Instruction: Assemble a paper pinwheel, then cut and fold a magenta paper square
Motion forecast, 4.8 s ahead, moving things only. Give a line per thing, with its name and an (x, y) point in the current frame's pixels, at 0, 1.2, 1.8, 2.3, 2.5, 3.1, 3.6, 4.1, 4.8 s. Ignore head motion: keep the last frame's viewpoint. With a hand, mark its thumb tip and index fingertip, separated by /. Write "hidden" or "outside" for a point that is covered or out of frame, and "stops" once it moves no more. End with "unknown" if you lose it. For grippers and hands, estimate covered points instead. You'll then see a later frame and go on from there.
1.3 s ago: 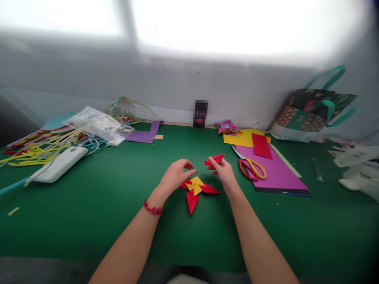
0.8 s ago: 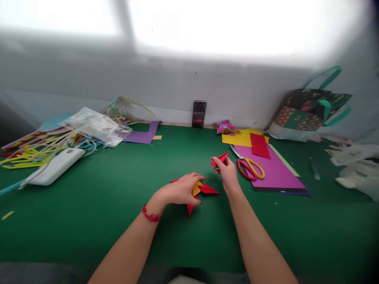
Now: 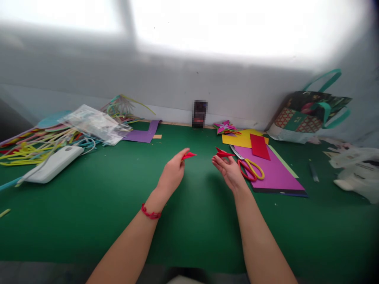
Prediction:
red and yellow paper pinwheel: (186, 158) (200, 166) (199, 168) (198, 169) (199, 170) (198, 171) (196, 171) (194, 176) (197, 182)
folded red paper blade: (223, 154) (214, 157) (210, 157) (208, 158) (207, 159) (207, 158) (204, 158) (203, 167) (207, 173)
left hand: (183, 163)/(189, 151) (202, 167)/(204, 163) (199, 164)/(200, 166) (196, 160)/(197, 167) (197, 161)/(199, 168) (198, 163)/(200, 168) (203, 168)/(199, 167) (200, 172)/(197, 173) (201, 177)/(200, 176)
right hand: (218, 158)/(218, 154) (211, 158)/(210, 162) (213, 157)/(208, 161) (210, 160)/(207, 157) (209, 161)/(206, 158) (208, 161)/(206, 159) (206, 161)/(205, 159) (206, 172)/(198, 164) (207, 173)/(206, 174)

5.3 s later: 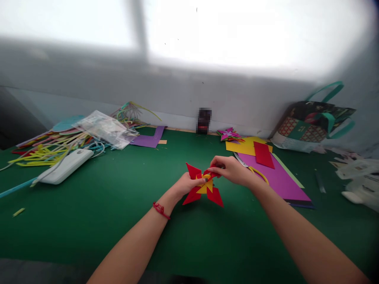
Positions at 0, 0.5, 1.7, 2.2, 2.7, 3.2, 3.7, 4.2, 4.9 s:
red and yellow paper pinwheel: (204, 185) (203, 184) (210, 188) (211, 189) (213, 189) (211, 186) (212, 189) (213, 191) (217, 203)
folded red paper blade: (210, 173) (210, 171) (221, 190) (222, 192) (221, 190) (220, 183) (220, 186) (222, 188) (228, 205)
left hand: (208, 180)/(207, 178) (206, 178)/(206, 179) (211, 193)/(215, 191) (210, 196)/(215, 196) (210, 190)/(210, 190) (213, 186)/(209, 183) (214, 190)/(210, 185) (212, 195)/(211, 188) (218, 215)/(223, 214)
right hand: (211, 170)/(212, 171) (212, 166)/(212, 168) (230, 193)/(219, 186) (230, 198)/(217, 189) (227, 188)/(216, 185) (224, 180)/(216, 180) (225, 182)/(217, 183) (228, 186)/(219, 186) (242, 213)/(230, 204)

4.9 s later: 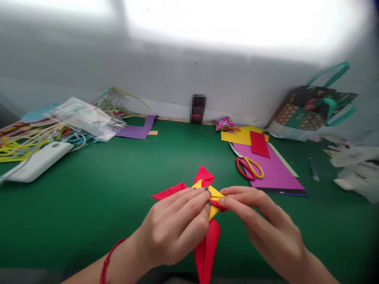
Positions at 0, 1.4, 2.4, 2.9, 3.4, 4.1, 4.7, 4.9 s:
red and yellow paper pinwheel: (205, 203) (200, 206) (196, 201) (191, 159) (191, 160) (201, 168) (198, 163) (198, 164)
folded red paper blade: (219, 204) (216, 209) (217, 206) (206, 156) (207, 154) (222, 159) (214, 151) (215, 151)
left hand: (205, 219)/(212, 215) (205, 229)/(208, 231) (202, 234)/(211, 224) (193, 164)/(199, 159) (195, 167)/(202, 161) (190, 179)/(190, 164) (199, 168)/(198, 158) (201, 167)/(201, 159)
right hand: (235, 213)/(220, 204) (231, 226)/(215, 208) (231, 225)/(208, 206) (213, 162)/(203, 169) (204, 157)/(195, 162) (214, 172)/(207, 179) (208, 166)/(200, 165) (210, 165)/(202, 162)

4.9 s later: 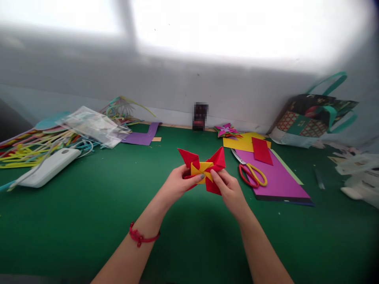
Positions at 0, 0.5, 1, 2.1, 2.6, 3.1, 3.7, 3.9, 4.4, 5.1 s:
folded red paper blade: (218, 159) (216, 157) (213, 154) (208, 161) (208, 163) (207, 162) (208, 163) (208, 162) (208, 164) (209, 165)
left hand: (205, 175)/(204, 167) (203, 171)/(203, 166) (205, 169)/(202, 166) (202, 176)/(199, 174) (202, 177)/(199, 172) (199, 175)/(198, 173) (200, 175)/(199, 174) (200, 173)/(196, 166) (199, 175)/(201, 170) (202, 173)/(202, 173)
right hand: (214, 173)/(205, 169) (212, 172)/(203, 171) (212, 169)/(204, 170) (208, 173)/(203, 172) (207, 175)/(204, 177) stops

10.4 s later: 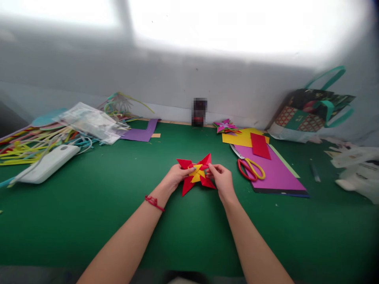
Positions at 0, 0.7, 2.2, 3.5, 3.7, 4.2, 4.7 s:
left hand: (198, 168)/(197, 166) (198, 168)/(197, 164) (197, 171)/(195, 163) (198, 165)/(201, 163) (198, 168)/(203, 172) (184, 155)/(196, 163) (193, 169)/(200, 163)
right hand: (210, 163)/(209, 168) (210, 164)/(208, 169) (206, 168)/(206, 156) (215, 160)/(206, 156) (207, 165)/(203, 161) (206, 165)/(207, 168) (207, 165)/(208, 169)

